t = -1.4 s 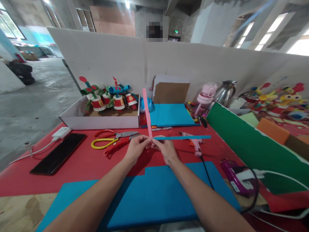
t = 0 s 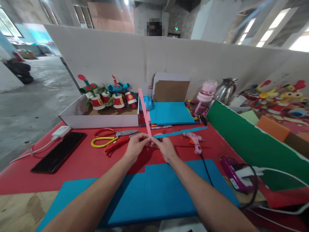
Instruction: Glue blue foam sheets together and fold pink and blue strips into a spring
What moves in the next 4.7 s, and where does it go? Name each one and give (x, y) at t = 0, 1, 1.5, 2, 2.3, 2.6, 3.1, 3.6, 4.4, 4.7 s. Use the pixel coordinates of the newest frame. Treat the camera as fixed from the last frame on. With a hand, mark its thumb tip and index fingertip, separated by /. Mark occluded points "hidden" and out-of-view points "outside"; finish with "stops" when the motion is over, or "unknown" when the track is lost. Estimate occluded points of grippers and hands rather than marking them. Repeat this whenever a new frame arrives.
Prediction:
joined pink and blue paper strips: (151, 137) (154, 136) (153, 136) (155, 137) (154, 136) (153, 137) (162, 131) (155, 135) (153, 137) (151, 136)
right hand: (150, 137)/(152, 140) (154, 135)/(154, 138) (152, 136)/(154, 138) (154, 135)/(154, 139) (154, 136)/(154, 139) (154, 136)/(154, 139) (161, 130)/(162, 133) (154, 135)/(156, 135) (153, 137)/(154, 139) (151, 137)/(153, 138)

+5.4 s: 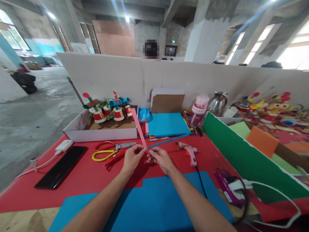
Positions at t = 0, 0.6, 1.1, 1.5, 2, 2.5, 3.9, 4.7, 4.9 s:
joined pink and blue paper strips: (146, 148) (151, 151) (151, 151) (149, 152) (150, 154) (141, 145) (150, 151) (148, 151) (147, 151)
left hand: (147, 149)/(145, 150) (148, 151)/(151, 154) (150, 150)/(149, 151) (150, 150)/(148, 154) (151, 151)/(148, 155) (140, 144)/(137, 147) (150, 150)/(149, 152) stops

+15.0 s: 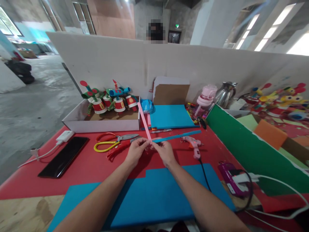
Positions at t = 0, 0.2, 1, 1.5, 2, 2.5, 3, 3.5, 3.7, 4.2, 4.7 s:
right hand: (151, 142)/(151, 143) (151, 141)/(151, 142) (151, 141)/(151, 141) (153, 139)/(153, 139) (150, 142)/(150, 141) (151, 142)/(151, 141) (156, 138)/(155, 140) (151, 140)/(151, 142) stops

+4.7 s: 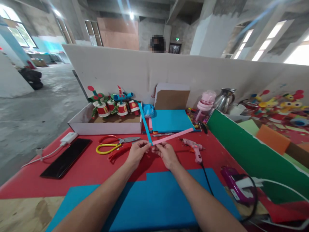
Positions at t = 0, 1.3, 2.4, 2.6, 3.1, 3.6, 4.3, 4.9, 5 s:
joined pink and blue paper strips: (152, 144) (154, 143) (154, 144) (154, 144) (164, 138) (158, 142) (152, 145) stops
left hand: (153, 143)/(151, 147) (156, 146)/(155, 145) (153, 145)/(150, 147) (152, 143)/(150, 147) (133, 130)/(134, 131) (152, 142)/(151, 142) (154, 145)/(152, 150) (151, 144)/(150, 146) (151, 144)/(150, 145)
right hand: (154, 143)/(155, 144) (155, 141)/(154, 143) (152, 144)/(152, 146) (153, 143)/(153, 146) (163, 137)/(164, 140) (157, 140)/(158, 143) (152, 145)/(152, 148) stops

